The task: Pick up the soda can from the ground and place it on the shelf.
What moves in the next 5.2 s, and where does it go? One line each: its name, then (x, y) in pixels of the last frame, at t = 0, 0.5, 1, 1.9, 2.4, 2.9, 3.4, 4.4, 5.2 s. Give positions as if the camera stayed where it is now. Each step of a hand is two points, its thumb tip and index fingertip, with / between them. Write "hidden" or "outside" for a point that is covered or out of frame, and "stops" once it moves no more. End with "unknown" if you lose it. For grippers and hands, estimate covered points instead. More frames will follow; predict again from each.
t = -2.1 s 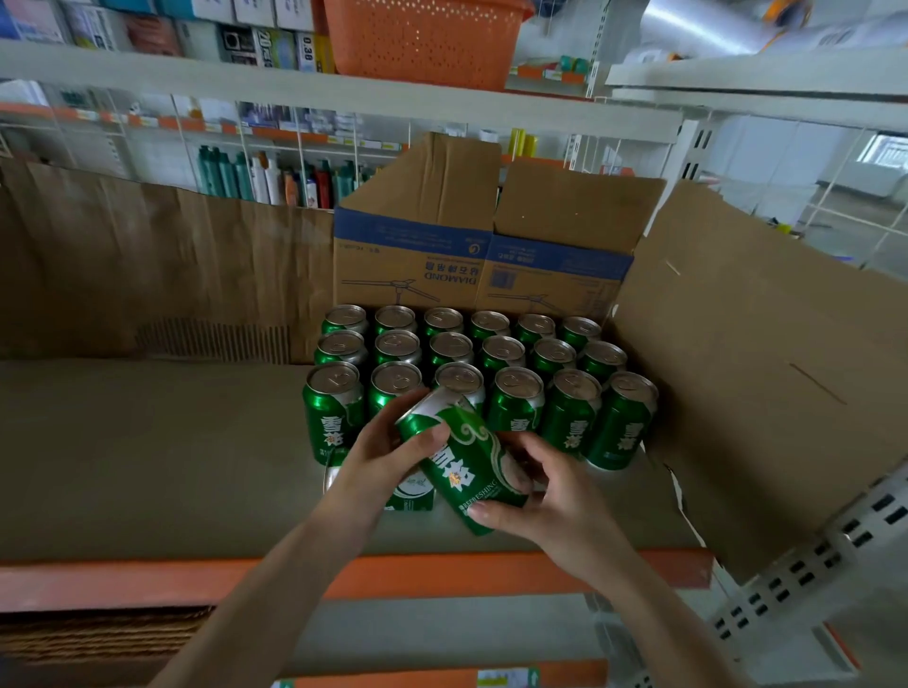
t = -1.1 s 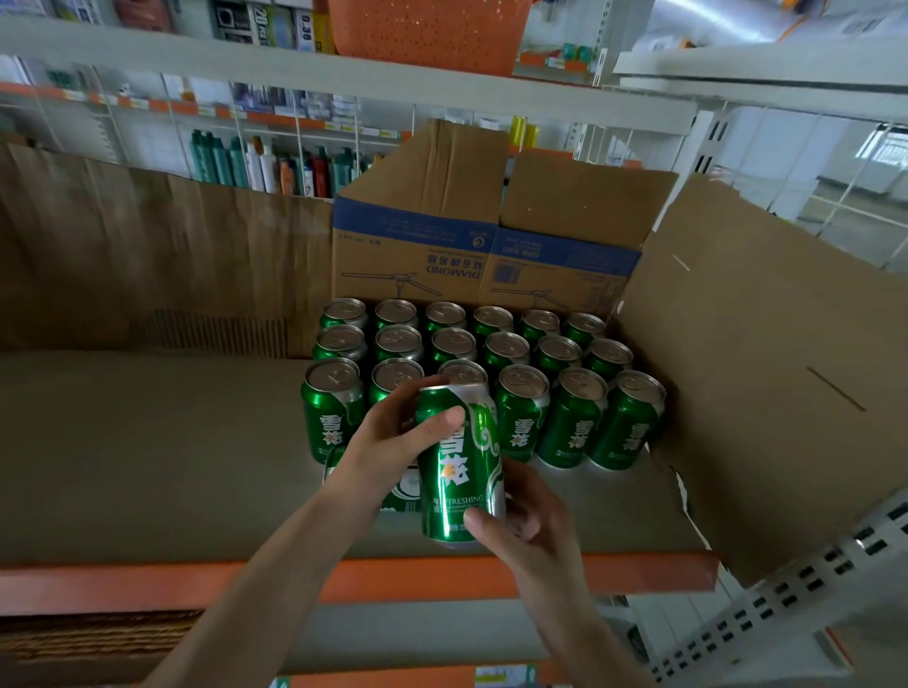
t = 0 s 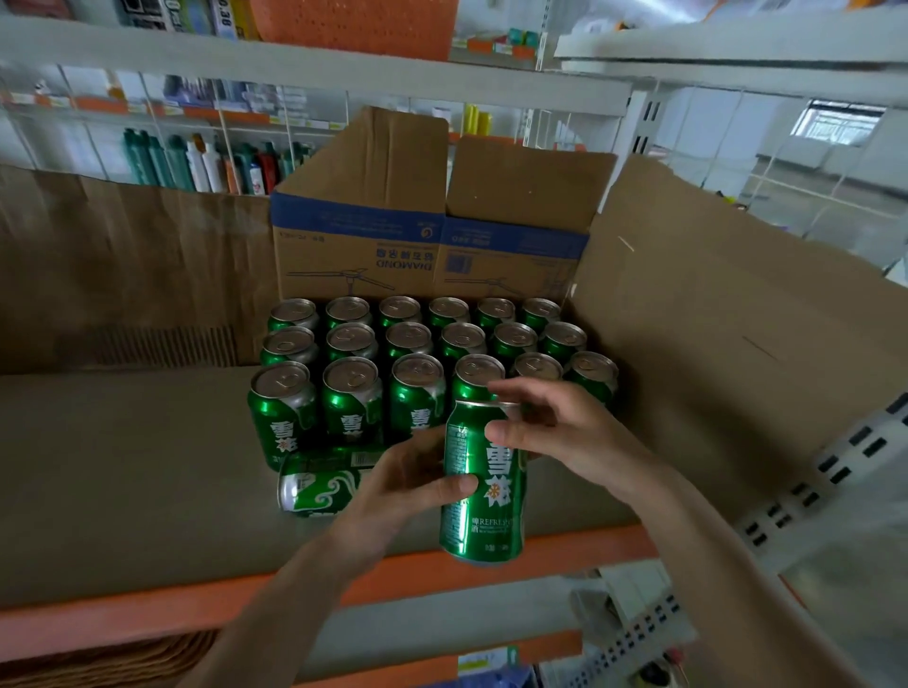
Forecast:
green drink can: (485, 479) (520, 498) (569, 470) (605, 452) (612, 450) stops
green drink can: (329, 482) (329, 482) (329, 482) (329, 482) (329, 482) (329, 482) (329, 482) (345, 481) (388, 493)
left hand: (486, 477)/(491, 433) (512, 497)/(512, 448) (501, 521)/(493, 466) (494, 563)/(492, 494) (487, 557)/(492, 497) (486, 555)/(493, 499) (484, 555)/(494, 496) (339, 532)/(344, 437) (389, 533)/(389, 443)
right hand: (478, 435)/(473, 387) (496, 446)/(498, 415) (558, 442)/(554, 398) (599, 443)/(596, 396) (608, 442)/(602, 393) (611, 442)/(605, 375) (531, 483)/(521, 435) (478, 502)/(484, 512) (443, 523)/(454, 443)

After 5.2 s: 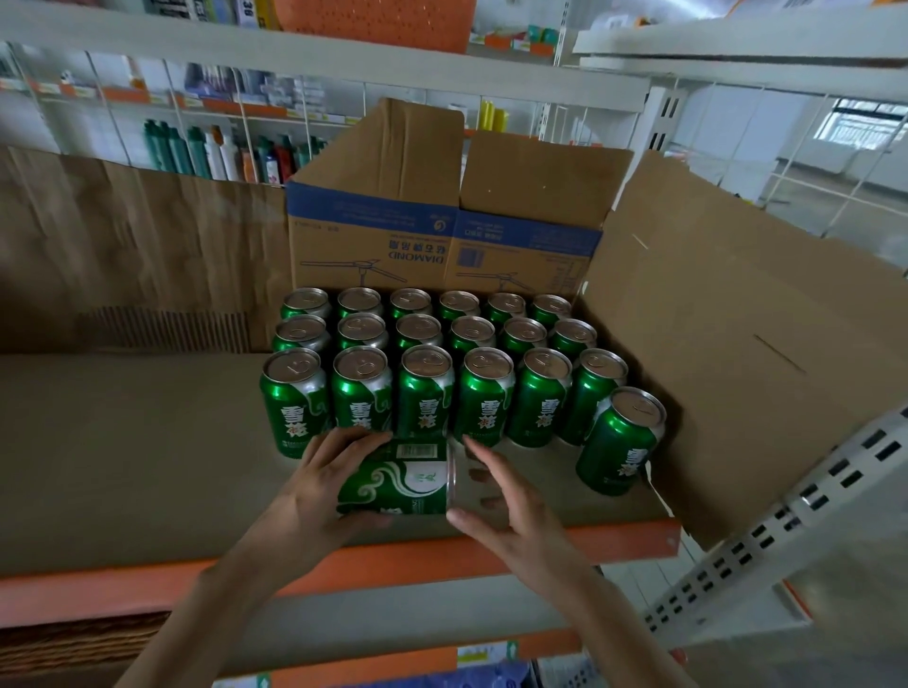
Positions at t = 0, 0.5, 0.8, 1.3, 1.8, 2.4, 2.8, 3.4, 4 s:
green drink can: (393, 477) (425, 482) (433, 475) (434, 488) (450, 495) (470, 484) (488, 463) (511, 449) (540, 437)
left hand: (393, 518)/(395, 431) (426, 525)/(429, 415) (433, 490)/(398, 380) (435, 493)/(427, 404) (445, 437)/(451, 392) (479, 425)/(491, 383) (521, 414)/(514, 359) (536, 399)/(533, 344) (458, 420)/(464, 403)
right hand: (446, 511)/(460, 432) (447, 491)/(452, 452) (461, 482)/(454, 447) (445, 521)/(441, 472) (446, 538)/(437, 481) (482, 504)/(464, 458) (487, 445)/(488, 392) (496, 422)/(503, 383) (525, 425)/(537, 383)

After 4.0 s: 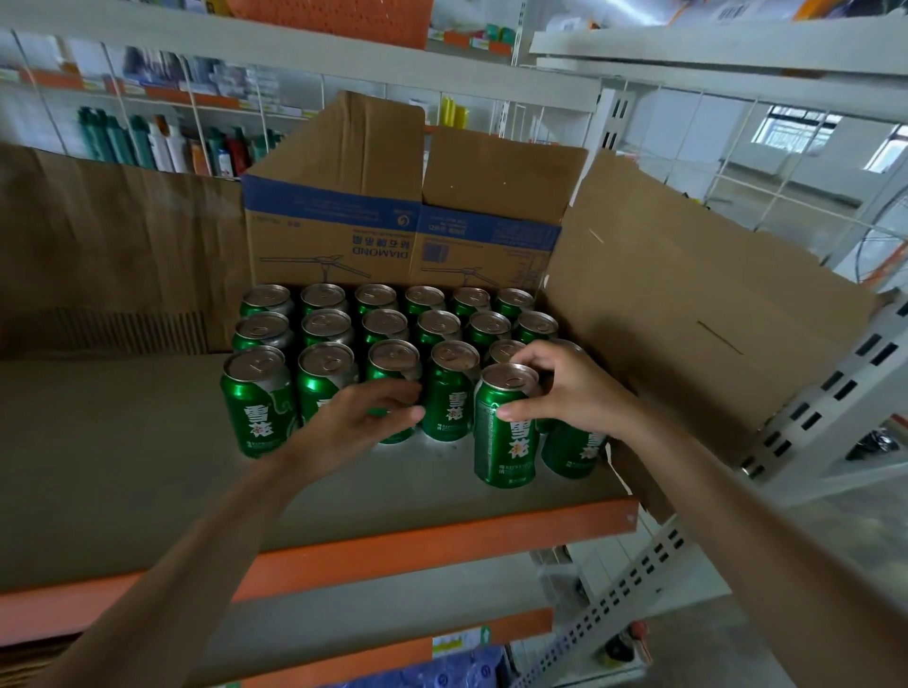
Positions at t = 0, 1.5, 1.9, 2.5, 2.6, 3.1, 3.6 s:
green drink can: (506, 426) (527, 429) stops
left hand: (427, 412)/(432, 395) (389, 512)/(394, 475) unknown
right hand: (491, 413)/(502, 373) (528, 432)/(524, 367) (528, 413)/(526, 357) (525, 431)/(513, 375) (499, 477)/(485, 416) (442, 542)/(441, 490) (527, 400)/(544, 354)

